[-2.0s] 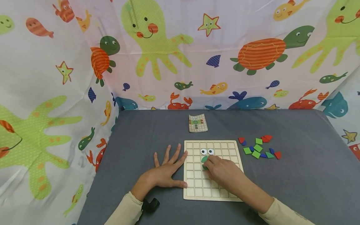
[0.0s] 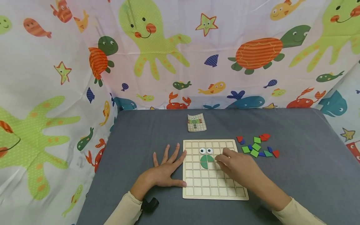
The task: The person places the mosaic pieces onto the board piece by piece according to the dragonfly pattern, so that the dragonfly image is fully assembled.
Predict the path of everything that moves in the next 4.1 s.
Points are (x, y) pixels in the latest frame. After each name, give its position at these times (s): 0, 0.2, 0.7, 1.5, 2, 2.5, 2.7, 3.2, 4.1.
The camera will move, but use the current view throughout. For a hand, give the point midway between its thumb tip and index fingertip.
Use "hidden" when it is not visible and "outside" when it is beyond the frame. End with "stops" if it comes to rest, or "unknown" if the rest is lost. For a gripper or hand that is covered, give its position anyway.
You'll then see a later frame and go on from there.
dark green quarter-circle piece: (268, 154) (268, 154) (268, 154) (268, 154) (269, 154) (269, 154) (259, 155) (233, 160) (211, 165)
right hand: (219, 162) (231, 158) (261, 155) (269, 156) (267, 155) (268, 157) (263, 156) (235, 159) (214, 165)

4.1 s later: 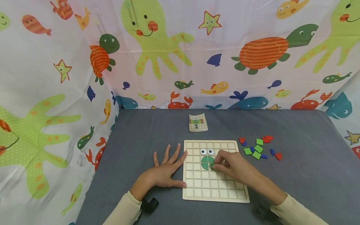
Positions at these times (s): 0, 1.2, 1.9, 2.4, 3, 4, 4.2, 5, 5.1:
light green square piece: (256, 155) (256, 155) (256, 155) (256, 155) (256, 155) (256, 154) (256, 154) (250, 154) (244, 155)
right hand: (215, 166) (214, 166) (213, 166) (224, 159) (251, 154) (258, 157) (257, 156) (251, 154) (245, 154)

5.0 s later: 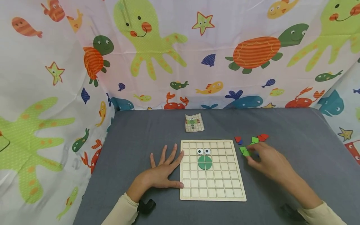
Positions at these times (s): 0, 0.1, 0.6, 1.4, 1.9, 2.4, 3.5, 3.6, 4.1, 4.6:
light green square piece: (246, 153) (240, 153) (205, 155) (193, 159) stops
right hand: (247, 153) (241, 153) (206, 156) (194, 159) (194, 160) (195, 160) (210, 154) (212, 153) (235, 144) (241, 141)

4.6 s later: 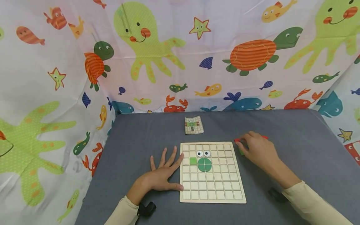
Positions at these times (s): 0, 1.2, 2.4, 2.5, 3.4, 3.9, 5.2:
red quarter-circle piece: (237, 140) (231, 138) (203, 149) (198, 152) (186, 161) stops
right hand: (240, 142) (231, 139) (204, 152) (199, 154) (188, 161) (188, 161) (186, 163)

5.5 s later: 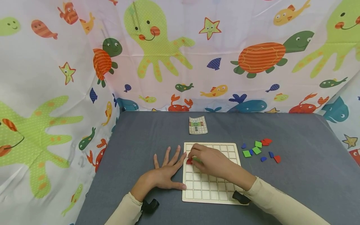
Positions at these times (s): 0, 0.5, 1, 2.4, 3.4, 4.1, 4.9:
light green square piece: (256, 151) (256, 151) hidden (257, 150) (256, 149) (256, 149) (238, 152)
right hand: (192, 161) (216, 155) (242, 151) (256, 151) (254, 149) (255, 149) (238, 153)

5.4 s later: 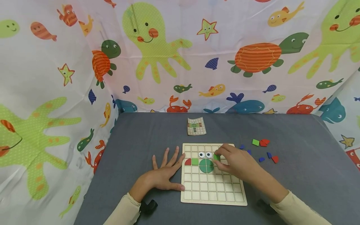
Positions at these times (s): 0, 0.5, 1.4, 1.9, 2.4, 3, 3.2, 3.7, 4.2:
light green square piece: (217, 157) (202, 163) (195, 169) stops
right hand: (216, 159) (201, 164) (196, 168) (195, 169) (195, 169) (195, 170) (195, 170) (196, 170) (211, 162)

